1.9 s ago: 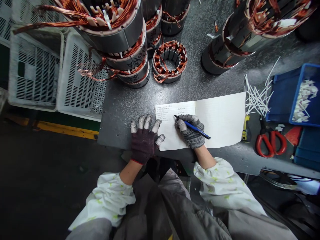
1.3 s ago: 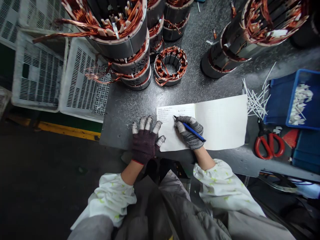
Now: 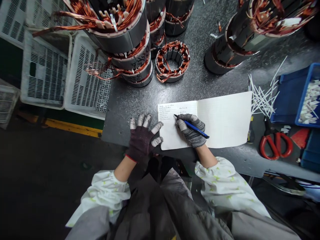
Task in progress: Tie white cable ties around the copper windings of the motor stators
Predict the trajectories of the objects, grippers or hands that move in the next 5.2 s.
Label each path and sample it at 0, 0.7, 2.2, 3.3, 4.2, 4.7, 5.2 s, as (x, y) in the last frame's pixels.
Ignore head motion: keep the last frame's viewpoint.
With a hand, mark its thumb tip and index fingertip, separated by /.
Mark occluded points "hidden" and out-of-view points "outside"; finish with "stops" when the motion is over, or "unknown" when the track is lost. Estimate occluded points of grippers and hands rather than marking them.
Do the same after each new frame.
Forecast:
blue pen: (192, 127) (192, 126) (187, 122) stops

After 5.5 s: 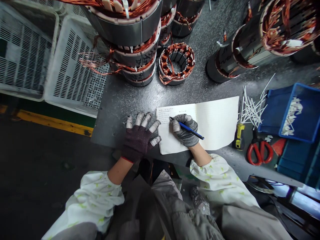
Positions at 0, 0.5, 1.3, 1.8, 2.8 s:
blue pen: (186, 128) (186, 128) (185, 128) (185, 128) (187, 145)
right hand: (173, 121)/(172, 121) (173, 122)/(172, 121) (173, 122)/(171, 121) (173, 122)/(172, 121) (177, 142)/(181, 129)

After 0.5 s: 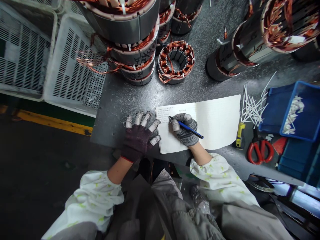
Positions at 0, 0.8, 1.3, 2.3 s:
blue pen: (186, 127) (185, 127) (185, 128) (187, 144)
right hand: (173, 121)/(171, 121) (172, 121)/(171, 121) (173, 121)/(171, 120) (177, 142)/(181, 128)

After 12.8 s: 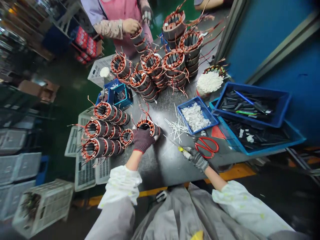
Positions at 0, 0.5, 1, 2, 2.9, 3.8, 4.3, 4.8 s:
yellow utility knife: (183, 151) (193, 155) (183, 160) (181, 157) (183, 150) (182, 147) (189, 161) (185, 162)
stack of copper-wound stators: (149, 131) (152, 137) (152, 138) (152, 137) (132, 115) stops
stack of copper-wound stators: (143, 87) (143, 87) (143, 87) (143, 87) (143, 87) (151, 123) (156, 133) (157, 133)
left hand: (156, 137)/(152, 132) (156, 148)/(152, 142) (150, 141)/(151, 142) (152, 140)/(150, 143) (136, 96)/(130, 89) (160, 120)/(148, 120) (153, 135)/(151, 140) (154, 134)/(154, 136)
right hand: (183, 152)/(180, 151) (192, 155)/(190, 158) (185, 164)/(183, 154) (181, 162)/(180, 154) (184, 153)/(180, 149) (183, 148)/(181, 144) (195, 168)/(187, 158) (195, 171)/(184, 158)

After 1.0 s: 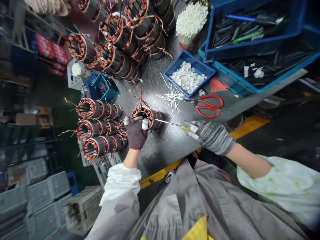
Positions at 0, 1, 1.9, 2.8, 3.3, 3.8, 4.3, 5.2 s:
yellow utility knife: (186, 128) (182, 127) (184, 121) (182, 117) (190, 125) (185, 126) (187, 124) (187, 122)
stack of copper-wound stators: (146, 119) (146, 117) (116, 102) stops
stack of copper-wound stators: (119, 65) (119, 65) (119, 65) (138, 102) (147, 111) stops
left hand: (143, 121)/(147, 122) (145, 119)/(146, 125) (110, 77)/(100, 73) (144, 93)/(133, 100) (141, 112)/(144, 120) (140, 109)/(145, 114) (140, 111)/(143, 113) (157, 112)/(149, 109)
right hand: (189, 132)/(184, 123) (184, 132)/(181, 125) (186, 123)/(181, 121) (184, 119)/(181, 116) (199, 130)/(187, 124) (199, 132)/(184, 124) (184, 129)/(179, 124) (192, 126)/(187, 122)

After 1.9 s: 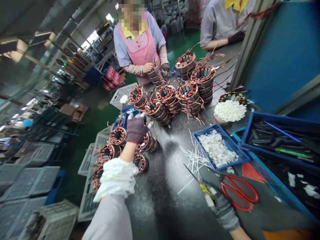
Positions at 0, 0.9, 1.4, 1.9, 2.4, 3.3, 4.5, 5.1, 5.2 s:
yellow utility knife: (206, 191) (206, 186) (225, 228) (221, 235) (219, 219) (219, 209) (218, 211) (212, 207) (214, 208)
stack of copper-wound stators: (158, 113) (166, 152) (172, 166) (173, 167) (171, 165) (173, 165) (173, 165) (175, 165) (174, 162)
left hand: (151, 123)/(146, 117) (176, 151)/(163, 150) (169, 172)/(166, 175) (170, 170)/(169, 170) (167, 169)/(167, 166) (182, 175)/(174, 166) (182, 174)/(173, 163) (183, 171)/(174, 161) (183, 170)/(172, 160)
right hand: (207, 194)/(201, 187) (205, 187)/(202, 179) (230, 230)/(214, 210) (230, 239)/(211, 212) (209, 216)/(202, 199) (218, 212)/(211, 198) (214, 213)/(206, 197) (202, 203)/(200, 192) (209, 210)/(206, 198)

